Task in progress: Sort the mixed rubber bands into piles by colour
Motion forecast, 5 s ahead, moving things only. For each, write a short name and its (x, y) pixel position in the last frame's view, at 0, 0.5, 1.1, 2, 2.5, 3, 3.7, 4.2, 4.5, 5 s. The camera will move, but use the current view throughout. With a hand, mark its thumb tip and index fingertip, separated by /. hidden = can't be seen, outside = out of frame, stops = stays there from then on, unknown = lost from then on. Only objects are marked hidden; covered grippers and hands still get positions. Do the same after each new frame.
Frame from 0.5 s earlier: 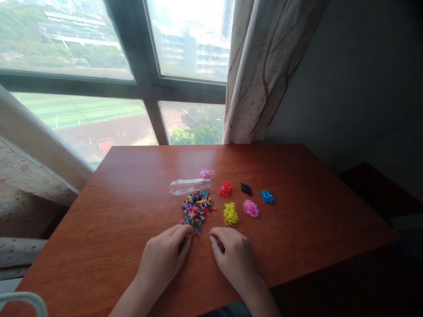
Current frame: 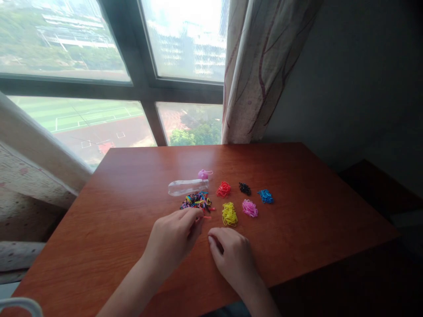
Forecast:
red rubber band: (206, 217) (226, 187) hidden hidden hidden hidden hidden hidden hidden hidden
blue rubber band: hidden hidden (197, 232) (197, 232) (197, 232) (196, 233) (265, 204) (269, 201) hidden hidden
left hand: (199, 219)/(200, 221) (222, 188)/(220, 193) (204, 203)/(204, 208) (205, 207)/(211, 206) (177, 236)/(186, 231) (178, 238)/(187, 234) (178, 238)/(187, 234) (179, 239)/(188, 234) (178, 238)/(187, 234) (173, 231)/(178, 226)
right hand: (214, 239)/(209, 242) (216, 239)/(209, 242) (215, 238)/(209, 241) (215, 239)/(209, 242) (204, 235)/(200, 237) (205, 236)/(202, 240) (268, 208)/(267, 211) (272, 203)/(271, 205) (270, 206)/(269, 208) (220, 234)/(217, 240)

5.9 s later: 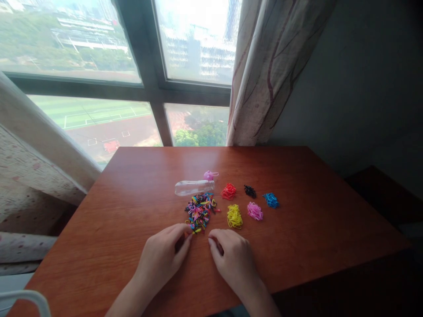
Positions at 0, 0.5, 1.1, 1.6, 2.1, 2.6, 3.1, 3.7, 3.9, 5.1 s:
black rubber band: hidden (196, 233) (198, 236) (200, 238) (206, 239) (226, 227) (253, 190) (251, 191) hidden hidden
yellow rubber band: (198, 231) (199, 232) (202, 235) (204, 239) (201, 239) (202, 237) (203, 238) (203, 238) (207, 236) (233, 213)
left hand: (188, 236)/(191, 234) (190, 239)/(193, 236) (191, 240)/(195, 241) (192, 241)/(198, 243) (191, 242)/(195, 244) (190, 242)/(196, 243) (188, 244)/(195, 246) (190, 243)/(196, 245) (195, 240)/(200, 243) (225, 220)/(223, 225)
right hand: (215, 240)/(211, 246) (212, 241)/(207, 238) (202, 245)/(200, 234) (204, 246)/(198, 239) (207, 244)/(203, 243) (228, 230)/(224, 231) (257, 192)/(254, 190) (256, 194)/(252, 193) (247, 215)/(242, 215) (242, 239)/(236, 239)

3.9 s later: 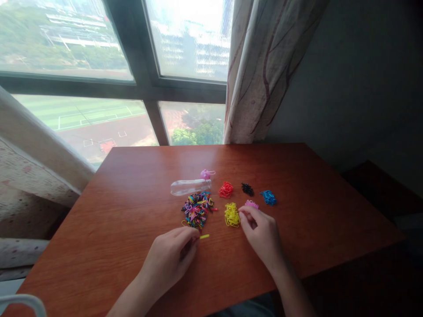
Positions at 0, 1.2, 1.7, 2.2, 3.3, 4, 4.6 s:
yellow rubber band: (204, 236) (230, 212) hidden hidden hidden hidden hidden
light pink rubber band: hidden hidden hidden hidden (198, 237) (201, 239) (256, 210)
left hand: (192, 240)/(197, 243) (222, 219)/(221, 224) (183, 234)/(187, 235) (189, 239)/(192, 237) (187, 241)/(193, 240) (190, 243)/(199, 244) (190, 243)/(201, 243)
right hand: (244, 214)/(239, 214) (240, 238)/(233, 237) (221, 241)/(215, 243) (212, 242)/(206, 245) (212, 242)/(204, 242) (208, 244)/(203, 239) (260, 213)/(258, 212)

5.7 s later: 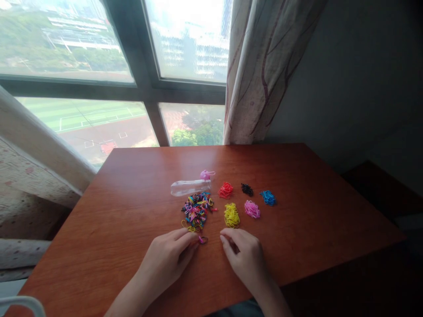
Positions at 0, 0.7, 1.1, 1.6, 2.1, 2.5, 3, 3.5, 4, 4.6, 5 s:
dark brown rubber band: (204, 240) (204, 240) (204, 240) (205, 237) (207, 234) (241, 189) (245, 187) hidden hidden hidden hidden
pink rubber band: (201, 240) (200, 236) (198, 239) (201, 235) (201, 235) (201, 235) (201, 235) (201, 235) (199, 237) (247, 216) (256, 211)
left hand: (193, 244)/(200, 243) (193, 238)/(197, 239) (192, 239)/(196, 240) (197, 242)/(201, 240) (199, 238)/(202, 239) (235, 195)/(233, 196) (239, 191)/(236, 186) (189, 228)/(192, 226) (183, 233)/(187, 230) stops
right hand: (225, 236)/(220, 237) (225, 238)/(220, 239) (225, 237)/(219, 238) (225, 236)/(219, 238) (225, 237)/(219, 237) (225, 237)/(220, 238) (225, 237)/(219, 239) (213, 239)/(208, 238) (207, 238)/(206, 243) (252, 220)/(250, 221) (261, 212)/(259, 212)

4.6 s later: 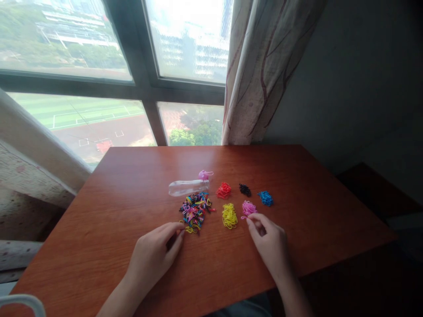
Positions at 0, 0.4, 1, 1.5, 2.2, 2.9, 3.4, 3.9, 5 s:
pink rubber band: (245, 217) (254, 211) hidden hidden hidden hidden hidden hidden hidden
yellow rubber band: (182, 222) (182, 222) (182, 222) (182, 222) (183, 224) (231, 208) hidden hidden hidden
black rubber band: hidden hidden (198, 232) (198, 232) (198, 232) (198, 232) (198, 232) (198, 232) (208, 227)
left hand: (182, 233)/(184, 231) (181, 233)/(184, 231) (177, 231)/(180, 228) (178, 228)/(181, 223) (179, 228)/(180, 227) (227, 215)/(227, 213) (185, 225)/(188, 222) (184, 235)/(187, 233) (184, 236)/(188, 235)
right hand: (250, 220)/(248, 222) (258, 212)/(257, 212) (222, 234)/(216, 235) (217, 239)/(212, 241) (217, 239)/(211, 242) (218, 241)/(215, 248) (216, 240)/(211, 244) (210, 239)/(207, 241) (213, 229)/(209, 236)

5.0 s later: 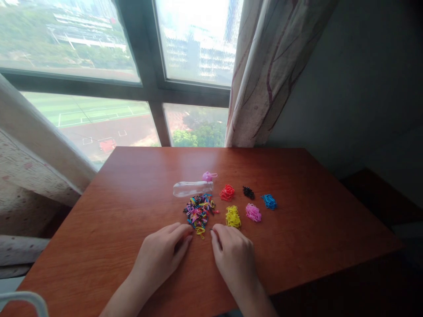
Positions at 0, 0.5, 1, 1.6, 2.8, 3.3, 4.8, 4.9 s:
black rubber band: (211, 229) (250, 198) (253, 191) hidden hidden hidden hidden hidden
yellow rubber band: (198, 232) (198, 232) (198, 232) (199, 231) (232, 209) (231, 209) hidden hidden
left hand: (187, 237)/(191, 236) (187, 236)/(191, 236) (187, 236)/(191, 237) (190, 237)/(193, 236) (226, 216)/(225, 221) (228, 210)/(230, 210) (190, 236)/(194, 237) (190, 236)/(193, 238)
right hand: (217, 231)/(213, 238) (253, 200)/(251, 201) (257, 192)/(255, 192) (221, 237)/(215, 240) (222, 243)/(218, 249) (220, 242)/(216, 249) (210, 240)/(207, 245) (210, 240)/(207, 246)

